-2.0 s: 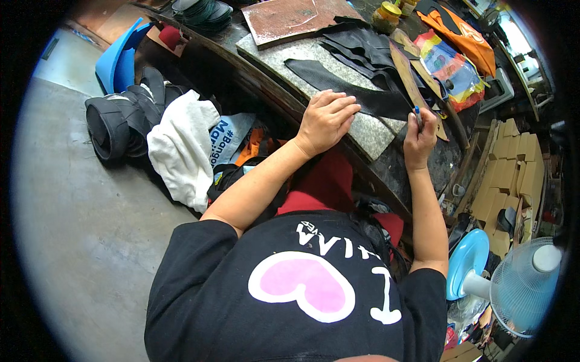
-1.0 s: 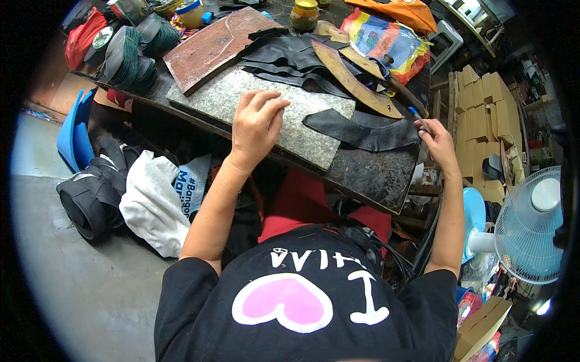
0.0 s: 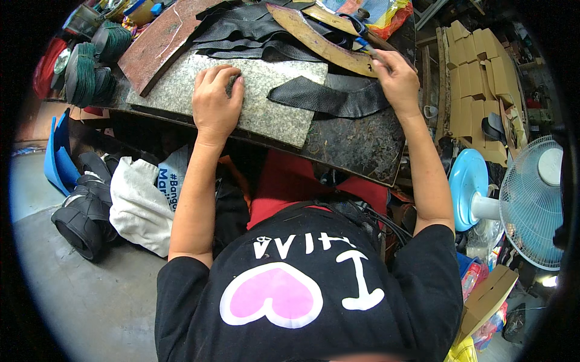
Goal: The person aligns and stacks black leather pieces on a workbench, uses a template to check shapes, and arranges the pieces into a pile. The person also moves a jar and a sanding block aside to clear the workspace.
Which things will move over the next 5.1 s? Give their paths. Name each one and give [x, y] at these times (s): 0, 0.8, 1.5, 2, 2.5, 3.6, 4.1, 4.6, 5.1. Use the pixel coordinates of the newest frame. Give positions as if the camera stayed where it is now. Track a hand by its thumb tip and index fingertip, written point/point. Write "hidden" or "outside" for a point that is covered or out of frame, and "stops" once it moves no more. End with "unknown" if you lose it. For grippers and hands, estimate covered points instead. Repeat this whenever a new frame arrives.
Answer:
curved black leather piece: hidden [230, 49] [237, 77] [199, 93] [203, 94] [212, 94] [219, 98] [210, 103] [210, 103]
blue-capped pen: [373, 52] [351, 88] [364, 74] [366, 75] [367, 75] [379, 71] [367, 70] [290, 89] [298, 80]
large curved tan template: [319, 45] [307, 42] [327, 31] [329, 33] [329, 32] [330, 16] [310, 14] [231, 78] [234, 84]
left hand: [240, 79]/[237, 72] [239, 53]/[239, 42] [207, 88]/[210, 85] [294, 87]/[287, 58] [291, 78]/[292, 67] [313, 69]/[309, 68] [265, 110]/[250, 75] [206, 80]/[199, 67] [212, 84]/[199, 69]
right hand: [373, 61]/[372, 50] [353, 92]/[356, 69] [360, 78]/[368, 60] [360, 79]/[368, 60] [362, 78]/[368, 61] [370, 73]/[378, 58] [357, 73]/[362, 49] [301, 88]/[285, 77] [302, 84]/[298, 69]

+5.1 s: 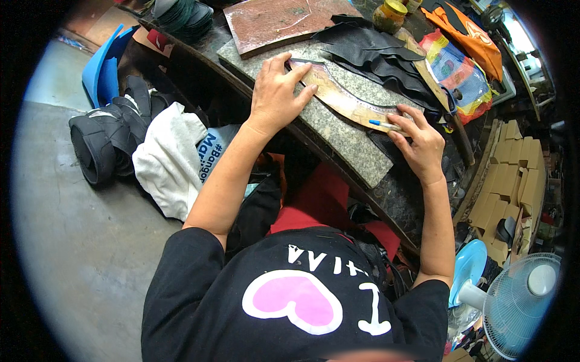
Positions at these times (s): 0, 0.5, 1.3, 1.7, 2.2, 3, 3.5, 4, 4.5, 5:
blue-capped pen: [388, 126] [415, 118] [412, 116] [406, 115] [435, 144] hidden hidden [445, 161] stops
large curved tan template: [343, 102] [355, 106] [359, 109] [351, 107] [364, 113] stops
glue jar: [389, 18] [389, 18] [389, 18] [389, 18] [389, 18] [392, 16] [372, 70] [368, 80] [364, 79] [367, 65]
yellow jar lid: [395, 7] [395, 7] [395, 7] [395, 7] [395, 7] [402, 6] [383, 55] hidden hidden hidden
left hand: [313, 87]/[307, 65] [309, 82]/[316, 64] [320, 89]/[318, 68] [322, 89]/[320, 65] [322, 92]/[318, 68] [324, 91]/[320, 66] [324, 88]/[320, 63] [393, 76]/[396, 52] [395, 58]/[381, 39] [396, 24]/[381, 21]
right hand: [390, 132]/[392, 117] [407, 123]/[409, 119] [405, 124]/[404, 112] [408, 124]/[407, 108] [442, 155]/[442, 142] [382, 10]/[405, 7] [364, 75]/[384, 47] [353, 77]/[374, 54] [348, 78]/[369, 52] [350, 73]/[381, 46]

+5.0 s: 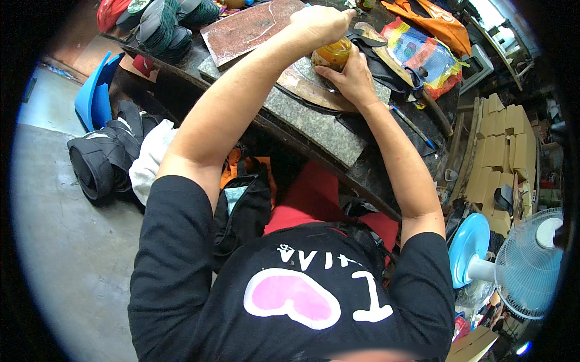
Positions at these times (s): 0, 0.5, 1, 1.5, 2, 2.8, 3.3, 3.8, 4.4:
large curved tan template: [315, 94] [315, 94] [315, 94] [315, 94] [315, 94] [320, 97] [313, 97] [305, 97] [301, 97]
left hand: [351, 18]/[339, 19] [350, 20]/[337, 20] [355, 21]/[336, 24] [359, 22]/[335, 30] [296, 63]/[294, 58] [288, 92]/[273, 64] [280, 90]/[269, 75] [274, 81]/[273, 74] [277, 81]/[276, 74]
right hand: [317, 70]/[342, 41] [359, 41]/[341, 36] [365, 39]/[346, 35] [373, 43]/[359, 43] [323, 65]/[349, 12] [374, 107]/[370, 84] [345, 109]/[345, 90] [313, 111]/[324, 92] [305, 110]/[318, 91]

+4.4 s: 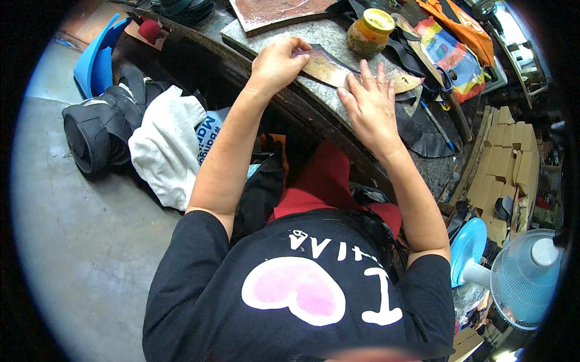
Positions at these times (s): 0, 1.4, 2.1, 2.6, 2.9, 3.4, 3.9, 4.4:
large curved tan template: [342, 77] [350, 80] [351, 80] [354, 80] [357, 79] [515, 117] [480, 86] [494, 102]
left hand: [308, 57]/[307, 49] [300, 55]/[300, 48] [300, 55]/[299, 48] [300, 57]/[300, 50] [301, 56]/[300, 49] [430, 42]/[433, 35] [460, 105]/[463, 100] [408, 94]/[416, 87]
right hand: [337, 91]/[351, 74] [379, 93]/[388, 77] [373, 91]/[368, 81] [382, 89]/[390, 78] [388, 88]/[394, 85] [491, 144]/[506, 139] [467, 150]/[482, 143] [456, 121]/[473, 105]

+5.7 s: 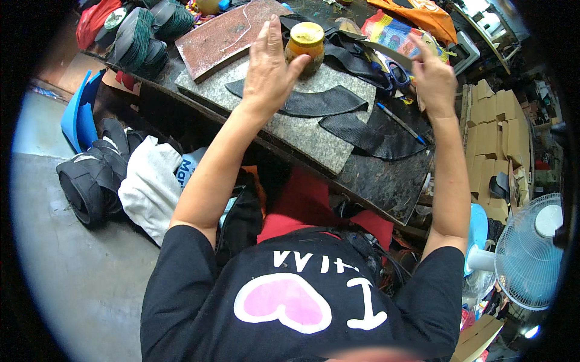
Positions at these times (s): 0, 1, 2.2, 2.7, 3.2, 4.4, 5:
curved black leather piece: [306, 104] [370, 99] [351, 100] stops
smaller curved tan template: [391, 53] [479, 83] [304, 100] [304, 100] [296, 102] [283, 102] [289, 103]
left hand: [307, 61]/[283, 20] [396, 115]/[401, 72] [311, 28]/[301, 21] [312, 28]/[301, 18] [256, 83]/[249, 70] [257, 108]/[250, 93] [255, 110]/[249, 97]
right hand: [416, 60]/[410, 34] [521, 136]/[527, 115] [345, 38]/[327, 30] [342, 34]/[323, 30] [357, 72]/[341, 60] [272, 117]/[280, 92] [291, 105]/[284, 97]

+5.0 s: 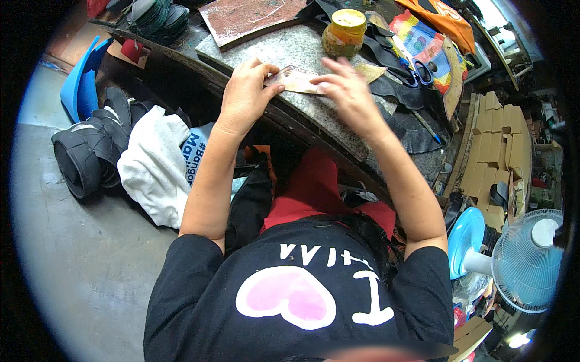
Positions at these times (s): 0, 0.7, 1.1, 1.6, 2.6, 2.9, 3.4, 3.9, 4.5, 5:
large curved tan template: [456, 77] [456, 77] [456, 77] [456, 77] [456, 77] [456, 77] [493, 69] [457, 63] [452, 56] [452, 56]
smaller curved tan template: [316, 84] [316, 82] [324, 84] [322, 86] [431, 27] [430, 47] stops
glue jar: [343, 38] [343, 38] [343, 38] [343, 38] [343, 38] [343, 38] [343, 38] [343, 38] [343, 38] [339, 56]
yellow jar lid: [349, 19] [349, 19] [349, 19] [349, 19] [349, 19] [349, 19] [349, 19] [349, 19] [349, 19] [339, 33]
left hand: [280, 87]/[275, 72] [280, 86]/[275, 72] [280, 86]/[274, 73] [277, 87]/[272, 75] [420, 35]/[412, 21] [426, 63]/[420, 57] [327, 98]/[339, 84] [322, 103]/[334, 91] [324, 105]/[334, 92] [341, 72]/[349, 28]
right hand: [320, 86]/[312, 78] [317, 98]/[315, 86] [352, 99]/[341, 89] [347, 103]/[341, 101] [431, 143]/[457, 125] [449, 95]/[467, 90] [508, 81]/[504, 59] [460, 37]/[447, 30] [358, 47]/outside [329, 73]/[368, 20]

